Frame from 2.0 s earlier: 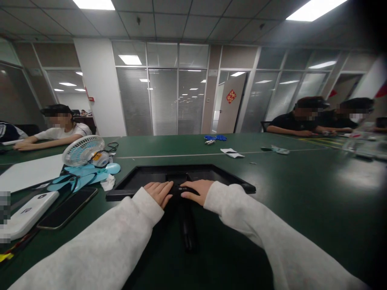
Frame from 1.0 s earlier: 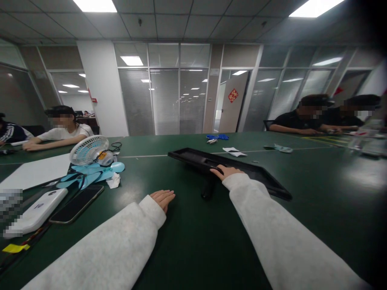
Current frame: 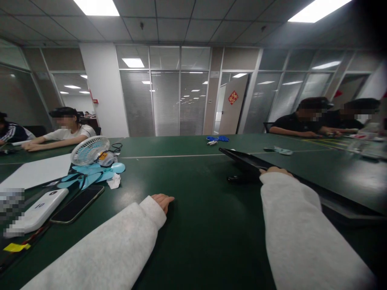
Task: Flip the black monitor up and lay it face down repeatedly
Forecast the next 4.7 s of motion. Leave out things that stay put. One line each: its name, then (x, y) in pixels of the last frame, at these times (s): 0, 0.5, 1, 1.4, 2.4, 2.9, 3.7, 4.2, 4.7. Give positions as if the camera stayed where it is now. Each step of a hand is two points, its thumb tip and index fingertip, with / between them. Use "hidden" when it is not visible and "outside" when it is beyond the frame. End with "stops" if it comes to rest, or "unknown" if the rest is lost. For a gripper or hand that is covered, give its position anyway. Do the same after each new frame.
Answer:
black monitor: (272, 172) (273, 171) (272, 172) (272, 172) (270, 172) (233, 168) (187, 176) stops
left hand: (166, 202)/(173, 199) (165, 203)/(173, 200) (166, 203)/(173, 201) (166, 203)/(173, 200) (166, 203)/(173, 200) (167, 202)/(175, 195) (175, 207)/(187, 203) (174, 206)/(185, 200) (166, 197)/(176, 184)
right hand: (259, 169)/(269, 173) (267, 164)/(277, 169) (265, 168)/(275, 173) (251, 175)/(254, 166) (245, 173)/(242, 165) (215, 181)/(214, 166) (195, 201)/(183, 183) (191, 184)/(192, 173) (192, 183)/(198, 177)

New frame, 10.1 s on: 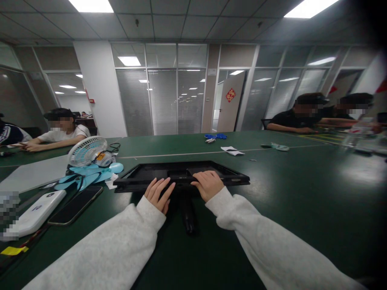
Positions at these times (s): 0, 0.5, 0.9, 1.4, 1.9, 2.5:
right hand: (192, 181)/(194, 178) (192, 179)/(194, 177) (193, 180)/(195, 178) (193, 181)/(194, 179) (192, 184)/(194, 181) (190, 187)/(186, 175)

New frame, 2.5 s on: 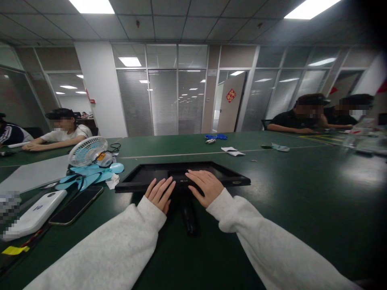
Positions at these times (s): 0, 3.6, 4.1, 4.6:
black monitor: (182, 176) (180, 169) stops
left hand: (169, 197)/(175, 183) (180, 160)/(180, 159) (178, 156)/(175, 158) (187, 181)/(192, 179)

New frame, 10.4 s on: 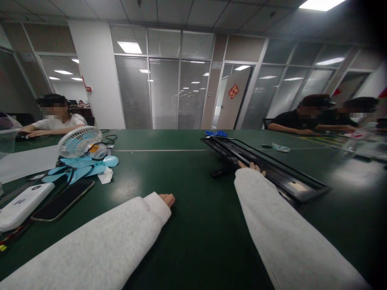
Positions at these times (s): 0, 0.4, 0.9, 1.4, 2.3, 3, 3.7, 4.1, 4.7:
black monitor: (254, 164) (216, 163) (178, 169) (177, 171) (177, 173) stops
left hand: (170, 199)/(171, 206) (171, 199)/(172, 205) (180, 222)/(185, 207) (180, 221)/(186, 207) (178, 217)/(185, 208) (177, 216)/(185, 207) (178, 215)/(185, 208) (175, 213)/(184, 206) (177, 203)/(180, 183)
right hand: (242, 168)/(241, 163) (212, 174)/(206, 164) (195, 186)/(184, 174) (196, 193)/(181, 180) (193, 177)/(200, 172) (195, 174)/(202, 171) (194, 177)/(203, 172) stops

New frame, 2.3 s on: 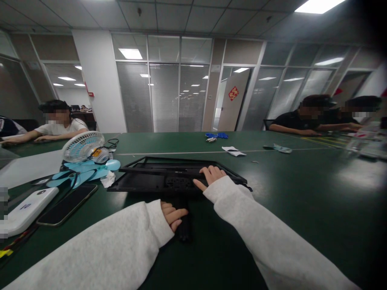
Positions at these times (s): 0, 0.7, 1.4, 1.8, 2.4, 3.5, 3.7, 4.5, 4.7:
left hand: (181, 220)/(187, 211) (180, 219)/(187, 211) (181, 218)/(187, 211) (177, 216)/(186, 209) (179, 206)/(181, 186) (179, 204)/(182, 188) stops

